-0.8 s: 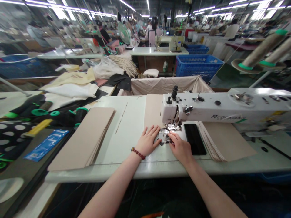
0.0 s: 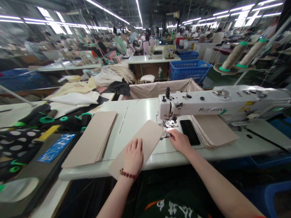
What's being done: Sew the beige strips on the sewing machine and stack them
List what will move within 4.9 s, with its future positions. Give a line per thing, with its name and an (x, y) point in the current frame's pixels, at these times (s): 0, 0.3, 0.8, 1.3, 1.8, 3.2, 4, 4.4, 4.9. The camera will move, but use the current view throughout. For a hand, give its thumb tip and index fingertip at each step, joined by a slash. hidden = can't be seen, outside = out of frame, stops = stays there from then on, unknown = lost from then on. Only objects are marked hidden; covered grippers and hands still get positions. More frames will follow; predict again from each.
beige fabric strip: (137, 148) (149, 157) (150, 155) (151, 155) (153, 152) (151, 155) (150, 155) (152, 154) (141, 167)
thread snips: (171, 136) (182, 148) (190, 165) (187, 164) (192, 162) (179, 129) (182, 135) (178, 128) (179, 130)
left hand: (140, 149)/(142, 139) (144, 157)/(152, 149) (181, 163)/(181, 164) (181, 163)/(182, 165) (150, 164)/(141, 173) (117, 177)/(122, 163) (118, 175)/(124, 163) (118, 168)/(123, 163) (127, 148)/(131, 143)
right hand: (171, 137)/(168, 132) (181, 150)/(178, 145) (190, 168)/(190, 169) (188, 166)/(187, 169) (189, 164)/(190, 161) (177, 124)/(173, 127) (180, 129)/(175, 131) (176, 122)/(176, 124) (176, 123)/(177, 124)

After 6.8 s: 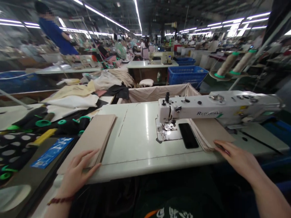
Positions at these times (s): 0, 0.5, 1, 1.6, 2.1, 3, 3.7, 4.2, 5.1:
beige fabric strip: (213, 131) (219, 126) (177, 172) (154, 172) (158, 163) (158, 159) (157, 153) (156, 143) (154, 126)
thread snips: (221, 147) (249, 147) (170, 202) (167, 139) stops
left hand: (99, 164)/(99, 151) (158, 154)/(163, 147) (175, 174)/(181, 160) (156, 150)/(158, 139) (159, 145)/(161, 135) stops
right hand: (219, 150)/(215, 142) (237, 145)/(234, 141) (166, 202)/(163, 198) (170, 141)/(165, 134) stops

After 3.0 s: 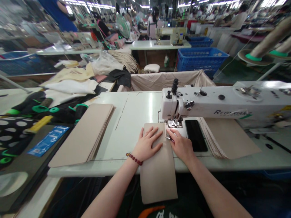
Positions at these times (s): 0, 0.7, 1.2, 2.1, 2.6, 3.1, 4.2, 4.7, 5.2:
beige fabric strip: (158, 160) (157, 153) (156, 141) (155, 122) (154, 114) (153, 107) (154, 107) (150, 115) (140, 155)
thread snips: (170, 138) (169, 139) (170, 139) (170, 139) (170, 138) (170, 139) (170, 139) (171, 138) (193, 159)
right hand: (173, 140)/(168, 130) (172, 140)/(168, 130) (172, 140)/(168, 130) (172, 140)/(168, 130) (173, 140)/(168, 130) (172, 140)/(168, 130) (172, 139)/(168, 130) (172, 140)/(168, 131) (190, 159)/(186, 159)

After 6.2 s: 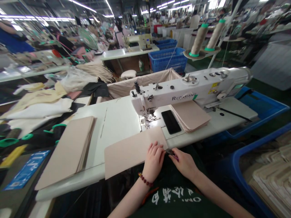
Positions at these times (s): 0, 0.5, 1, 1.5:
beige fabric strip: (134, 151) (134, 151) (134, 151) (105, 144)
thread snips: (172, 154) (170, 154) (176, 148) (193, 131)
left hand: (163, 153)/(165, 152) (162, 153)/(164, 154) (146, 148)/(146, 146) (90, 147)/(89, 147)
right hand: (172, 156)/(173, 156) (170, 157)/(172, 158) (174, 151)/(175, 151) (189, 133)/(189, 122)

